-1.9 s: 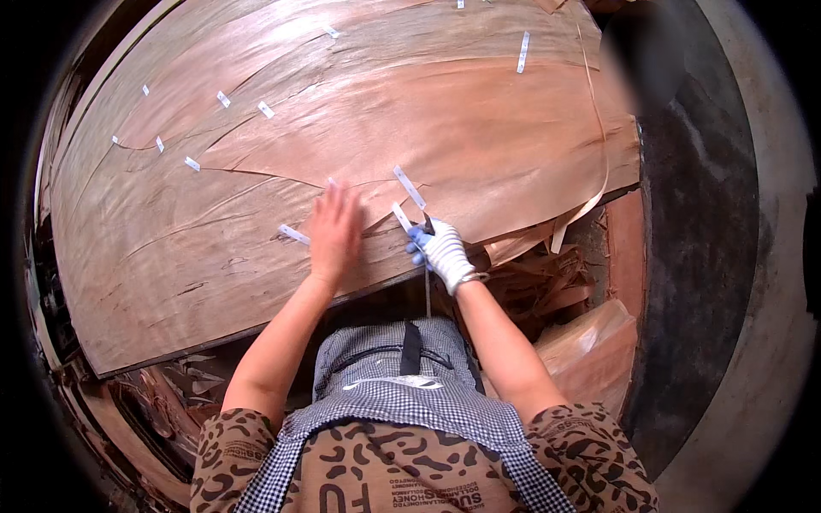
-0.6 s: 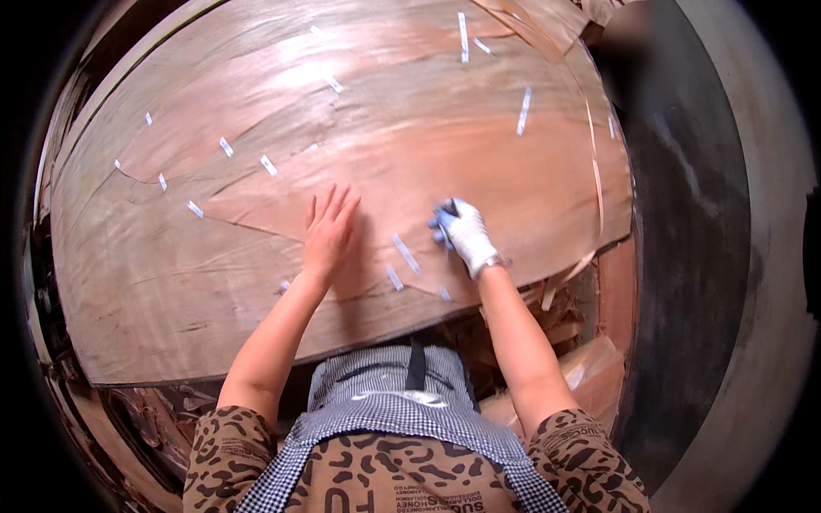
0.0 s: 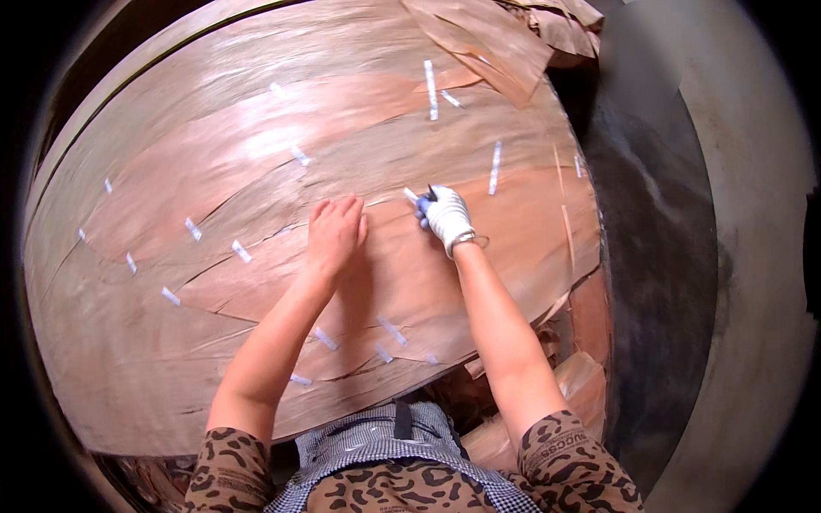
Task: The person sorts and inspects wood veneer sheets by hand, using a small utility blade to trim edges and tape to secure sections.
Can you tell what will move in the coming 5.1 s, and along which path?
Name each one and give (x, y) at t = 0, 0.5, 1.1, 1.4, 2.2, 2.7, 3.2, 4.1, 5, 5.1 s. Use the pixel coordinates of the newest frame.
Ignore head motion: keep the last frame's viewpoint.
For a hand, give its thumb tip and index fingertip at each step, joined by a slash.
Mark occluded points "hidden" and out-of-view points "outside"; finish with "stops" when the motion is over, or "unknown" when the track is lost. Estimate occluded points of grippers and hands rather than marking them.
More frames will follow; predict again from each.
small dark utility blade: (432, 195) (518, 294) hidden hidden hidden hidden hidden hidden hidden hidden
large taped veneer sheet: (301, 224) (301, 224) (301, 224) (301, 224) (564, 226) (656, 254) (637, 250) (272, 175) stops
veneer offcut with a leaf-shaped hole: (481, 38) (481, 38) (481, 38) (481, 38) (481, 38) (481, 38) (481, 38) (481, 38) (469, 42) (465, 48)
ragged cracked veneer piece: (484, 353) (484, 353) (484, 353) (484, 353) (484, 353) (497, 242) (502, 258) (498, 387) (589, 389) (609, 384)
long narrow veneer strip: (568, 237) (568, 237) (568, 237) (568, 237) (568, 237) (568, 237) (568, 237) (503, 292) (558, 290) (562, 270)
short white tape strip: (410, 196) (424, 204) (436, 200) stops
left hand: (366, 224)/(367, 201) (402, 205)/(402, 186) (605, 228)/(609, 234) (552, 284)/(569, 252) (608, 248)/(610, 238) (548, 255)/(539, 253) (545, 259)/(529, 258) (562, 382)/(557, 388) (645, 362)/(638, 368) (664, 349)/(653, 354)
right hand: (412, 194)/(419, 207) (512, 297)/(514, 299) (587, 375)/(585, 375) (616, 313)/(614, 311) (612, 212)/(612, 210) (678, 164)/(676, 155) (672, 190)/(671, 188) (620, 130)/(615, 125) (477, 27)/(475, 27) (471, 32)/(468, 32)

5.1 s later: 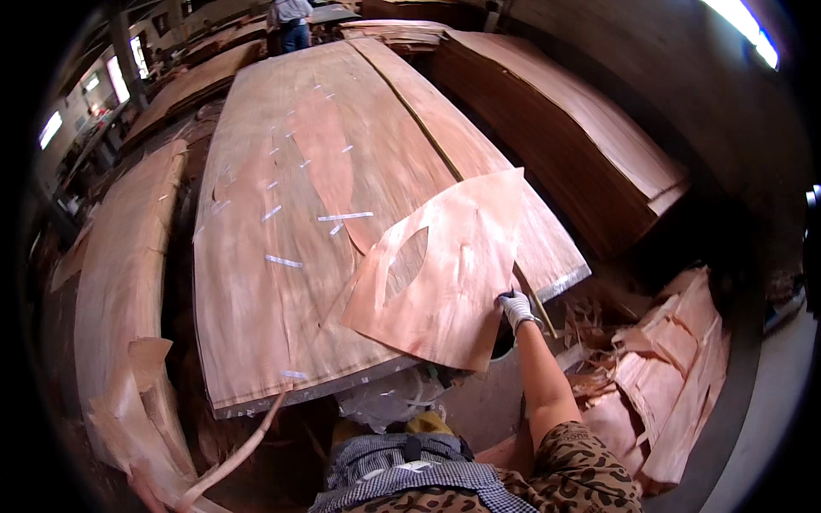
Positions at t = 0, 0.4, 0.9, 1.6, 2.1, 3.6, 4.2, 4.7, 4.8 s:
veneer offcut with a leaf-shaped hole: (443, 269) (510, 279) (670, 368) (685, 445) (680, 438) (680, 438) hidden hidden hidden
ragged cracked veneer piece: (139, 430) (150, 474) (387, 326) (625, 211) (497, 194) hidden (598, 128) (567, 101) (561, 88)
long narrow veneer strip: (257, 436) (348, 458) (471, 459) (635, 396) hidden hidden hidden hidden hidden
right hand: (497, 298)/(497, 297) (575, 260)/(576, 260) (721, 380)/(721, 382) (701, 480)/(705, 480) (648, 410)/(649, 399) (545, 327)/(535, 313) (646, 197)/(642, 190) (591, 103)/(577, 105) (586, 99)/(574, 103)

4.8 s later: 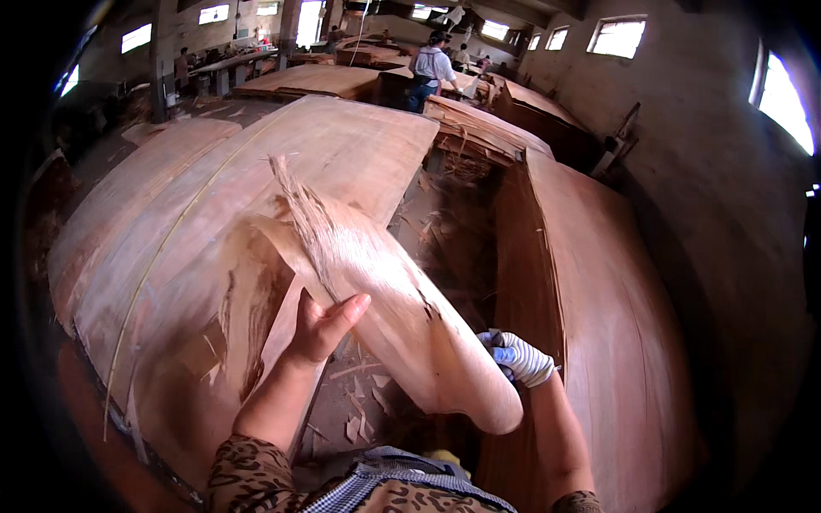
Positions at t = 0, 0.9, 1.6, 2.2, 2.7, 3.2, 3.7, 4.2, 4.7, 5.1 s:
small dark utility blade: hidden (411, 164) (362, 159) (343, 168) (324, 178) (335, 184) (344, 146) (325, 172) (349, 137) (382, 140)
ragged cracked veneer piece: (385, 308) (386, 204) (350, 191) (335, 181) (328, 194) (328, 181) (334, 204) (333, 212) stops
left hand: (360, 302)/(358, 266) (360, 225)/(344, 209) (314, 204)/(313, 203) (298, 189)/(291, 184) (303, 201)/(291, 196) (323, 174)/(313, 173) (333, 179)/(325, 175) (333, 177)/(325, 173) (330, 177)/(323, 172) (327, 179)/(322, 180)
right hand: (486, 353)/(469, 344) (412, 166)/(411, 165) (362, 158)/(362, 158) (336, 147)/(333, 146) (327, 176)/(323, 179) (338, 178)/(337, 179) (346, 145)/(341, 145) (328, 168)/(325, 169) (352, 139)/(349, 137) (379, 142)/(377, 139)

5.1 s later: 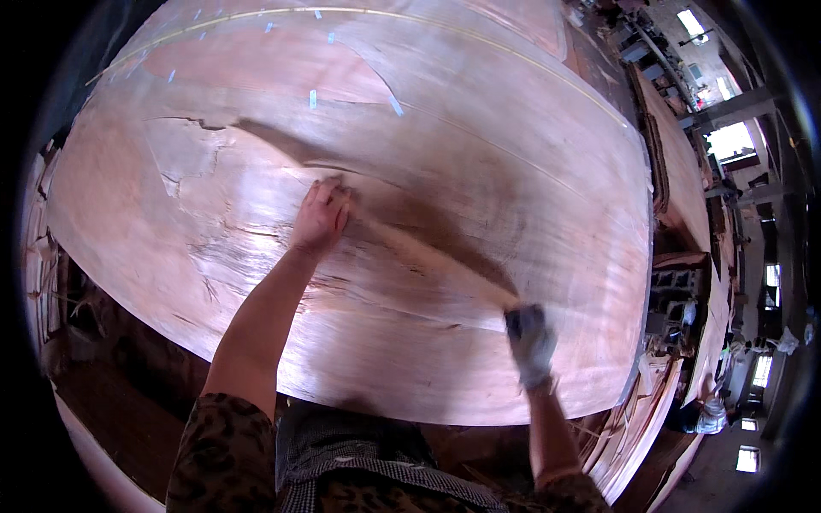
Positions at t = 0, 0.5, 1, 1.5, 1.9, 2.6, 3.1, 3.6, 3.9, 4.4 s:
small dark utility blade: (513, 324) (462, 421) hidden hidden (555, 205) (375, 348) (219, 344) (136, 329) hidden hidden
ragged cracked veneer piece: (333, 244) (320, 276) (305, 293) (305, 293) (305, 293) (305, 293) (305, 293) (305, 293) hidden hidden
long white tape strip: hidden hidden hidden hidden (464, 192) (411, 294) (187, 297) (94, 289) (69, 285) (43, 223)
left hand: (344, 207)/(346, 195) (307, 273)/(301, 234) (256, 74)/outside unknown
right hand: (509, 318)/(519, 311) (454, 428)/(466, 421) unknown

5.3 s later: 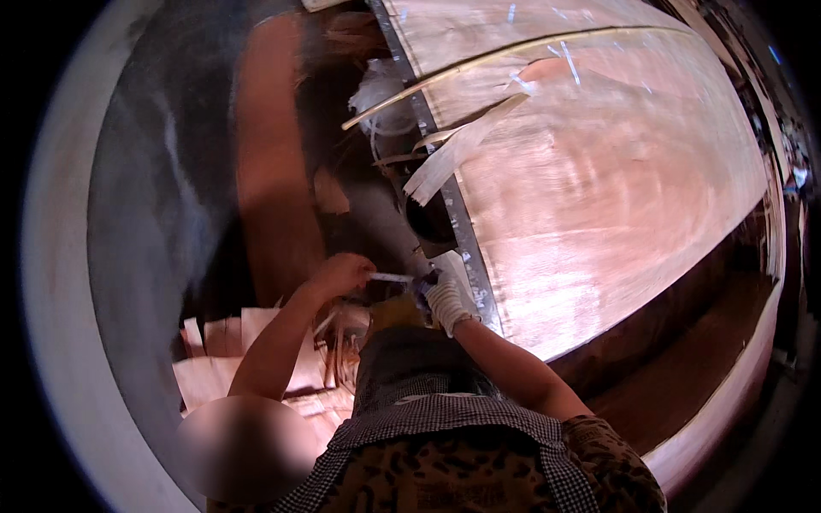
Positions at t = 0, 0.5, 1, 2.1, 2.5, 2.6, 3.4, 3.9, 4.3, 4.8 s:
small dark utility blade: (426, 282) (469, 353) (508, 415) (702, 391) (727, 327) (735, 303) (708, 145) (712, 139) (727, 155) (745, 159)
long white tape strip: (393, 277) (456, 351) (510, 409) (703, 381) (735, 314) (737, 292) (702, 139) (711, 137) (717, 140) (736, 142)
left hand: (369, 279)/(373, 267) (432, 266)/(445, 241) (483, 398)/(500, 387) (698, 358)/(699, 353) (738, 311)/(737, 309) (739, 288)/(737, 285) (710, 145)/(710, 137) (711, 131)/(709, 129) (711, 141)/(708, 138) (713, 138)/(711, 132)
right hand: (417, 280)/(422, 276) (466, 292)/(471, 297) (500, 413)/(505, 411) (712, 383)/(711, 382) (731, 316)/(731, 315) (735, 296)/(735, 294) (706, 144)/(704, 146) (712, 138)/(710, 137) (724, 148)/(720, 148) (741, 146)/(739, 146)

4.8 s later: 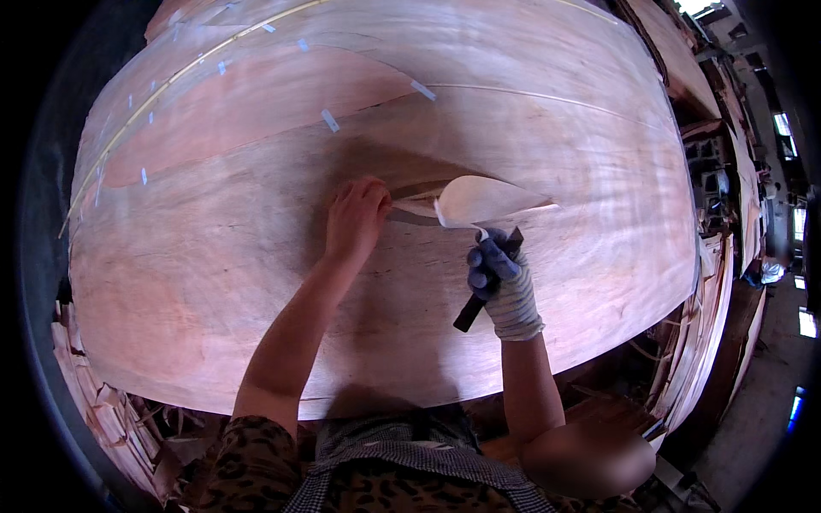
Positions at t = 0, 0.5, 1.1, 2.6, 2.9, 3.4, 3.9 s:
small dark utility blade: (488, 282) (428, 274) (396, 282) (452, 279) (397, 221) (499, 220) (554, 236)
long white tape strip: (462, 224) (385, 228) (375, 251) (419, 254) (366, 213) (483, 211) (537, 212)
leaf-shaped veneer cutout: (421, 205) (234, 199) stops
leaf-shaped veneer patch: (488, 200) (456, 207) (462, 203) (455, 205) stops
left hand: (391, 209)/(384, 194) (320, 225)/(314, 214) (380, 201)/(375, 187) (320, 225)/(322, 207) (344, 224)/(348, 197) (380, 231)/(385, 200) (528, 218)/(536, 198)
right hand: (487, 241)/(483, 237) (406, 241)/(407, 241) (391, 281)/(390, 277) (432, 270)/(432, 271) (378, 220)/(384, 223) (487, 218)/(485, 221) (537, 207)/(536, 215)

